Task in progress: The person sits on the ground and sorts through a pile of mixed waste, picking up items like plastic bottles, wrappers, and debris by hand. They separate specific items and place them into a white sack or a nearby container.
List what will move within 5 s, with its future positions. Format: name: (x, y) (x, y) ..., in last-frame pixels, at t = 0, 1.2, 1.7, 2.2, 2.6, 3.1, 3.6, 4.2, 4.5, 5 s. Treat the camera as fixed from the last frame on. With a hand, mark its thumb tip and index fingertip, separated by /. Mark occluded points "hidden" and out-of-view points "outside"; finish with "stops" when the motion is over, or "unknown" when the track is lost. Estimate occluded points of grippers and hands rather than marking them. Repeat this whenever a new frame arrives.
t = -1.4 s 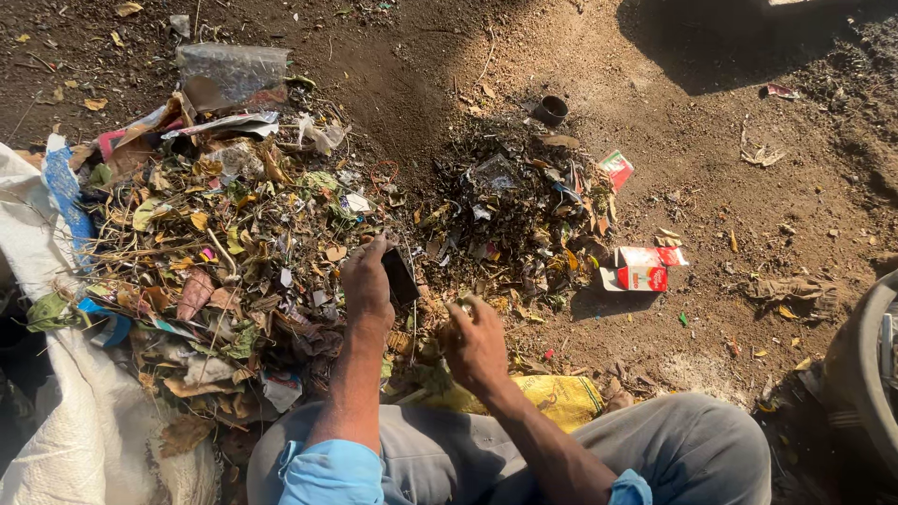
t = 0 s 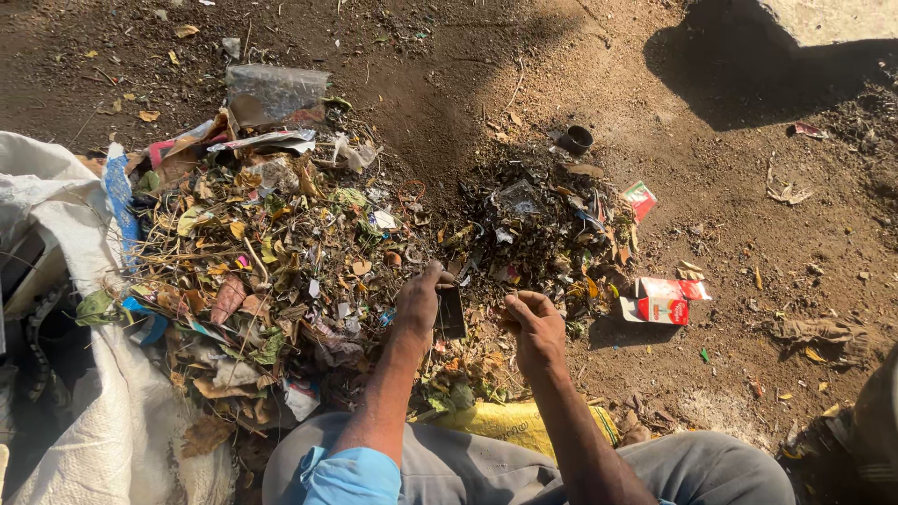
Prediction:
flat black rectangular plastic piece: (449, 311) (412, 282) (412, 284) (411, 285) (410, 282) (423, 290) (434, 299) (402, 293) (333, 316) hidden
left hand: (431, 265)/(448, 280) (391, 250)/(405, 260) (390, 249)/(403, 259) (385, 248)/(400, 256) (387, 246)/(401, 255) (396, 248)/(417, 264) (409, 253)/(432, 270) (391, 263)/(396, 265) (320, 301)/(319, 288) outside
right hand: (511, 298)/(510, 295) (459, 258)/(450, 251) (438, 343)/(421, 319) (464, 280)/(457, 270) (434, 359)/(426, 339) (484, 305)/(487, 296) (474, 274)/(473, 264) (514, 367)/(507, 343) (510, 406)/(503, 380) (498, 407)/(490, 371)

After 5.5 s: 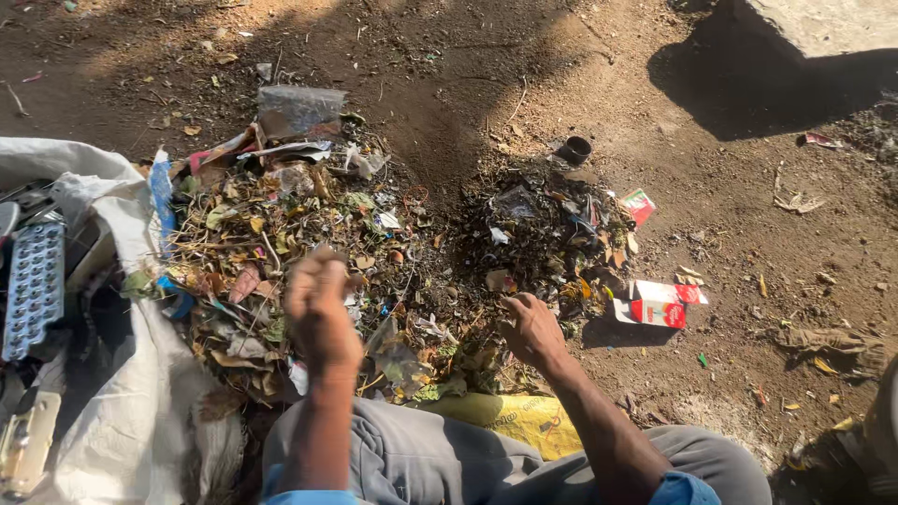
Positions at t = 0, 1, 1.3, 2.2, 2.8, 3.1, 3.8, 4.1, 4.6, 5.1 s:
clear rectangular plastic case with label: (514, 203) (514, 203) (514, 203) (514, 203) (514, 203) (514, 203) (536, 205) (526, 221) (536, 289) (466, 276)
crumpled grey-white wrapper: hidden hidden hidden (494, 288) (526, 292) (545, 283) (458, 256) (457, 256) (452, 257) hidden
left hand: (336, 273)/(335, 266) (447, 263)/(447, 263) (448, 261)/(448, 262) (446, 257)/(447, 258) (444, 254)/(446, 258) (457, 257)/(460, 262) (450, 268)/(448, 251) (452, 268)/(448, 254) (456, 267)/(455, 259) (463, 268)/(458, 276)
right hand: (502, 320)/(507, 297) (474, 308)/(489, 281) (465, 300)/(468, 279) (490, 332)/(501, 310) (541, 286)/(541, 276) (560, 288)/(566, 279) (537, 227)/(547, 209) (532, 246)/(535, 236) (538, 303)/(544, 298) (518, 257)/(518, 264)

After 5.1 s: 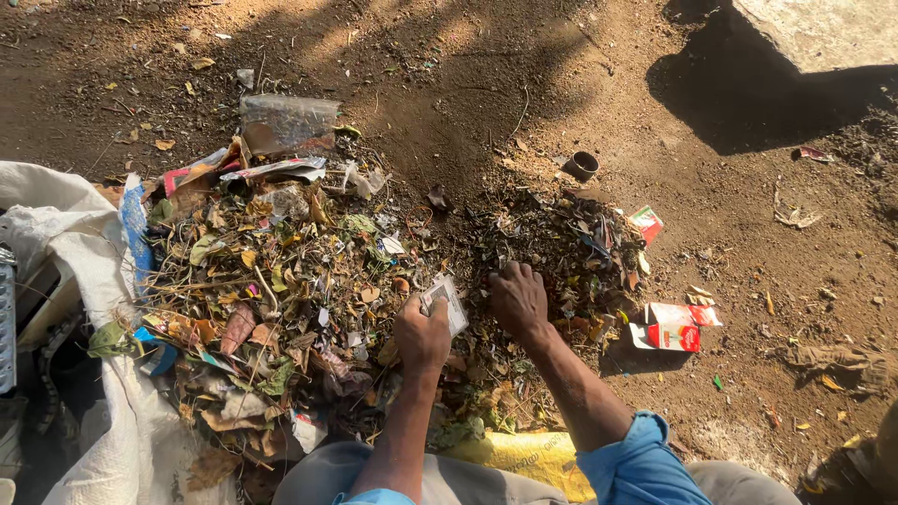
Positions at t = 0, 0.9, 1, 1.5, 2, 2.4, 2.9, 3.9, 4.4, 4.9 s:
red and white open carton: (672, 328) (672, 328) (672, 328) (672, 328) (672, 328) (672, 328) (672, 328) (672, 328) (681, 313) outside
clear rectangular plastic case with label: (445, 306) (437, 313) (437, 312) (437, 310) (495, 318) (541, 350) (496, 334) hidden hidden hidden
left hand: (441, 298)/(435, 305) (432, 296)/(430, 303) (432, 297)/(432, 303) (433, 293)/(432, 305) (478, 308)/(476, 302) (499, 320)/(502, 319) (464, 313)/(464, 306) (471, 316)/(471, 317) (462, 318)/(457, 317) (482, 328)/(476, 318)
right hand: (497, 278)/(497, 285) (539, 382)/(546, 384) (520, 384)/(531, 392) (343, 467)/(340, 449) unknown

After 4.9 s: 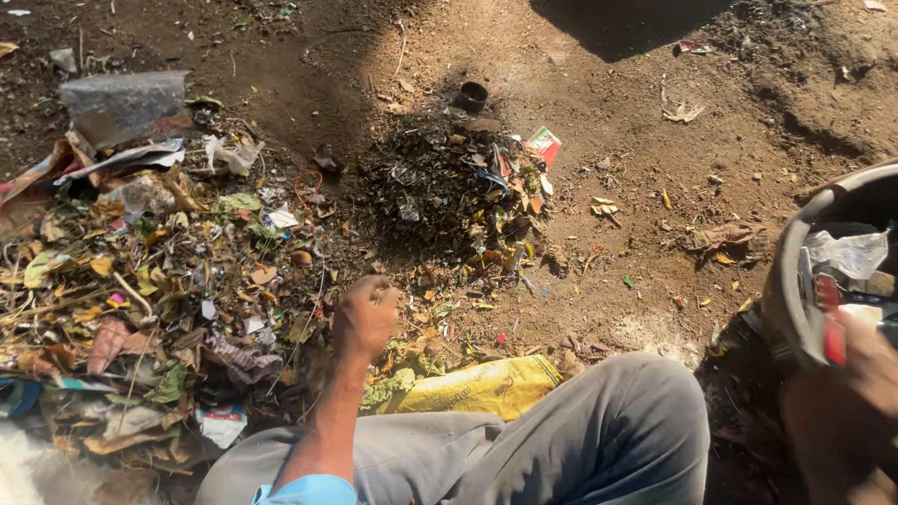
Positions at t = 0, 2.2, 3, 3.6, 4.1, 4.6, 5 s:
small flat grey plastic piece: hidden hidden hidden (375, 336) (396, 321) (400, 320) (406, 324)
left hand: (392, 294)/(387, 285) (456, 310)/(448, 310) (417, 293)/(419, 292) (334, 310)/(362, 317) (392, 279)/(406, 290) (400, 283)/(407, 296) (406, 290)/(415, 302)
right hand: (778, 357)/(787, 331) (807, 410)/(834, 394) (503, 273)/(498, 272) (429, 353)/(423, 309) (484, 275)/(479, 275) (490, 300)/(494, 306) (480, 308)/(481, 310)

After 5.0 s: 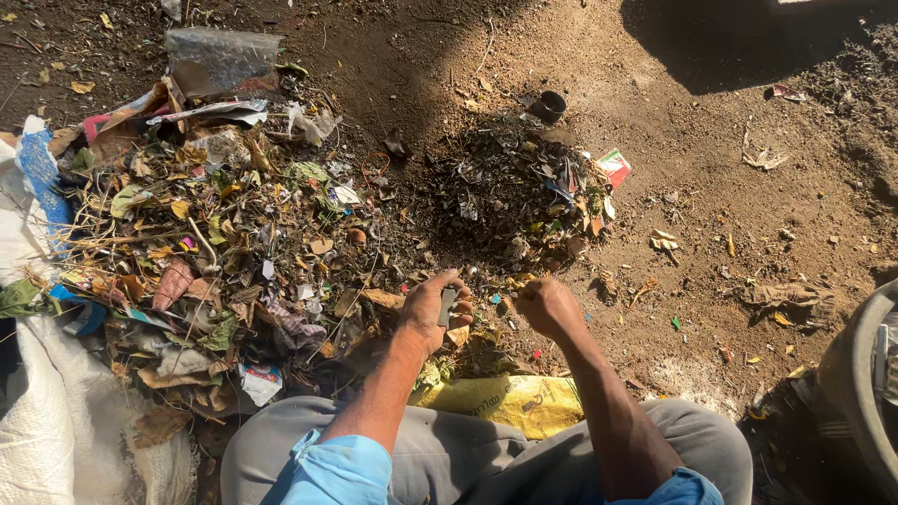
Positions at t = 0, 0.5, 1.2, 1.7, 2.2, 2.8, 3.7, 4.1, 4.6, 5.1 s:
small flat grey plastic piece: (446, 306) (442, 305) (413, 291) (416, 288) (409, 279) (401, 272) (413, 284) (421, 286) (420, 288) (409, 279)
tiny teal plastic bit: (495, 299) (495, 299) (472, 282) (421, 272) (410, 264) (403, 257) hidden hidden hidden hidden
left hand: (452, 272)/(458, 286) (441, 266)/(450, 280) (411, 252)/(419, 262) (414, 250)/(423, 262) (406, 245)/(413, 253) (399, 239)/(408, 248) (415, 246)/(418, 256) (424, 250)/(428, 261) (421, 250)/(428, 262) (408, 246)/(412, 255)
right hand: (517, 305)/(517, 307) (527, 297)/(518, 297) (481, 287)/(481, 285) (470, 276)/(468, 271) (460, 318)/(453, 295) (461, 306)/(465, 292) (469, 297)/(469, 294) (467, 288)/(466, 282) (494, 272)/(500, 258) (530, 268)/(532, 253)

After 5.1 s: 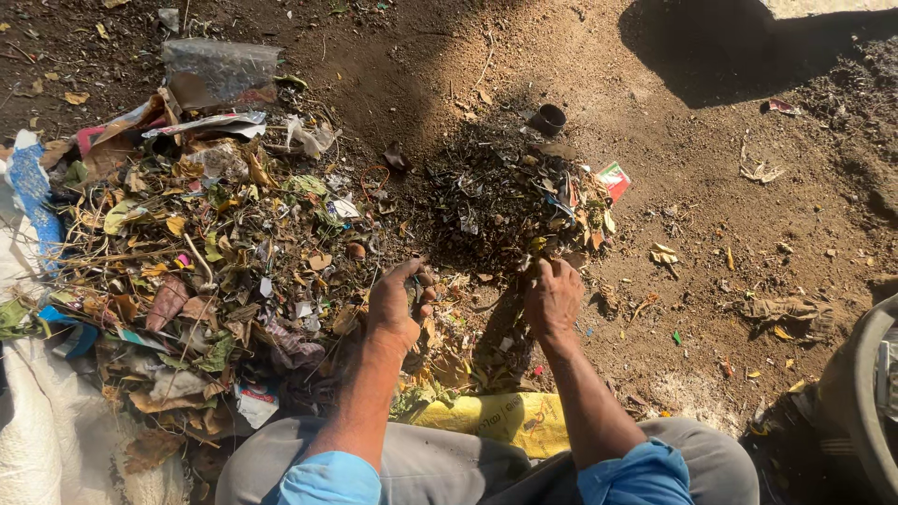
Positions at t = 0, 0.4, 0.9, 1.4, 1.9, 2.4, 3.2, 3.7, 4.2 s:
small flat grey plastic piece: (414, 293) (420, 290) (423, 296) (425, 302) (419, 301) (392, 285) (391, 288) (399, 291) (400, 288)
translucent plastic scrap: hidden (507, 285) (446, 299) (897, 297) hidden hidden hidden hidden hidden
left hand: (414, 260)/(417, 270) (422, 259)/(425, 266) (448, 275)/(443, 273) (428, 268)/(425, 270) (423, 270)/(422, 267) (389, 257)/(391, 257) (390, 255)/(390, 256) (401, 258)/(399, 262) (403, 257)/(403, 262)
right hand: (533, 281)/(535, 266) (528, 283)/(531, 260) (493, 287)/(498, 281) (703, 263)/(679, 262) (500, 286)/(501, 265) (439, 372)/(420, 342) (455, 314)/(454, 303) (478, 295)/(482, 283) (621, 250)/(616, 247)

